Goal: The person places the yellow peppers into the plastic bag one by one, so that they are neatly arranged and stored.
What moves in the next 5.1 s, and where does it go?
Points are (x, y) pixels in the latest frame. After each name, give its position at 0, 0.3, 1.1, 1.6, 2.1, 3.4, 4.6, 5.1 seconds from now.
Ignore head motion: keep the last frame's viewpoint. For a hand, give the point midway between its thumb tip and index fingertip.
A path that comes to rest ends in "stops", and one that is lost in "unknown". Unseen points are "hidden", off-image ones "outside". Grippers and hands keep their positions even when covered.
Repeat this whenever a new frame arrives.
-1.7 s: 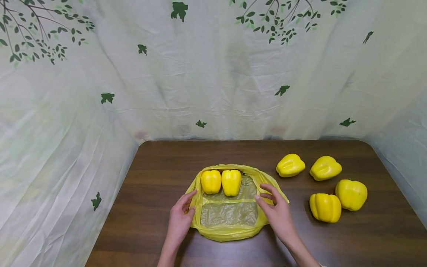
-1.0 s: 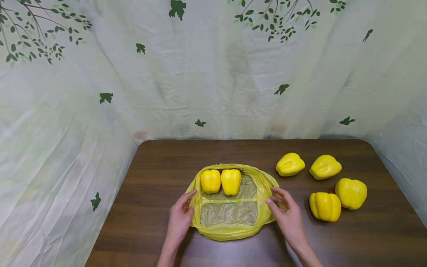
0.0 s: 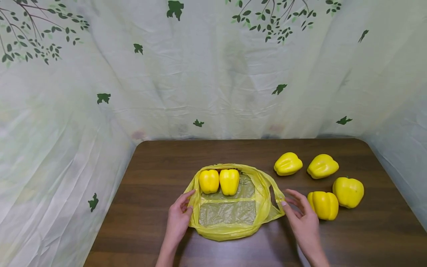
yellow bell pepper: (324, 205) (324, 205) (324, 205) (324, 205) (323, 205) (321, 204) (307, 201) (300, 197)
right hand: (278, 195) (284, 195) (305, 196) (317, 198) (323, 199) (322, 198) (306, 196) (298, 194)

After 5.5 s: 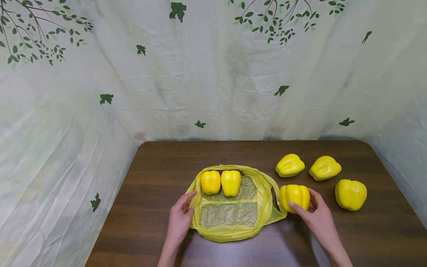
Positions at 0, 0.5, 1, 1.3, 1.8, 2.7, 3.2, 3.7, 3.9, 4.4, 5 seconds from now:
yellow bell pepper: (295, 199) (287, 197) (277, 196) (273, 196) (266, 193) (255, 188) (253, 185) (252, 184) stops
right hand: (292, 194) (283, 191) (273, 190) (269, 190) (262, 188) (251, 183) stops

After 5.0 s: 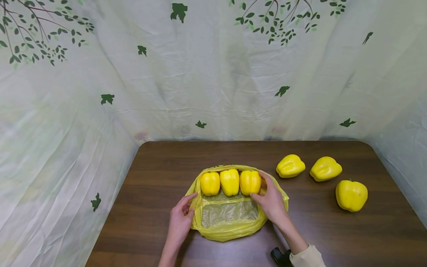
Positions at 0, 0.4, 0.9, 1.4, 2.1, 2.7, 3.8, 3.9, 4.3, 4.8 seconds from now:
right hand: (249, 183) (248, 183) (248, 183) (252, 183) (267, 180) (282, 170) (286, 163) stops

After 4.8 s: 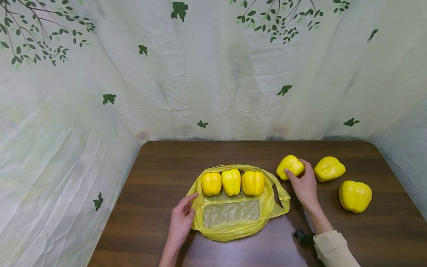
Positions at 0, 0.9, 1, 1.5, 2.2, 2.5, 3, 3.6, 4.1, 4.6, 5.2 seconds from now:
yellow bell pepper: (290, 167) (292, 169) (291, 169) (284, 171) (273, 176) (265, 181) (254, 187) (242, 196) (233, 201) (226, 204) (218, 208)
right hand: (287, 164) (290, 167) (289, 167) (284, 169) (273, 175) (264, 178) (253, 183) (239, 190) (231, 194) (224, 197) (215, 201)

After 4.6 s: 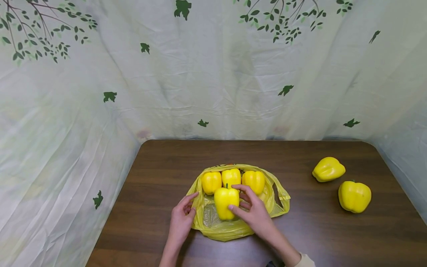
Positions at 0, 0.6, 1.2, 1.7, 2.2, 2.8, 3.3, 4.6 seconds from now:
yellow bell pepper: (227, 203) (219, 207) (213, 210) stops
right hand: (224, 196) (216, 200) (209, 203) (207, 203) (207, 203) (214, 202) (227, 201) (255, 198)

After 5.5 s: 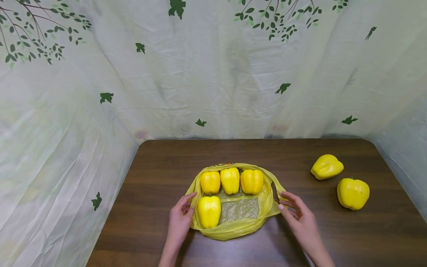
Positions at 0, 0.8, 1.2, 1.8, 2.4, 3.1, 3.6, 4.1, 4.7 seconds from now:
right hand: (274, 198) (293, 198) (304, 198) (323, 196) (344, 191) (352, 185) (353, 181) (355, 185) (349, 185)

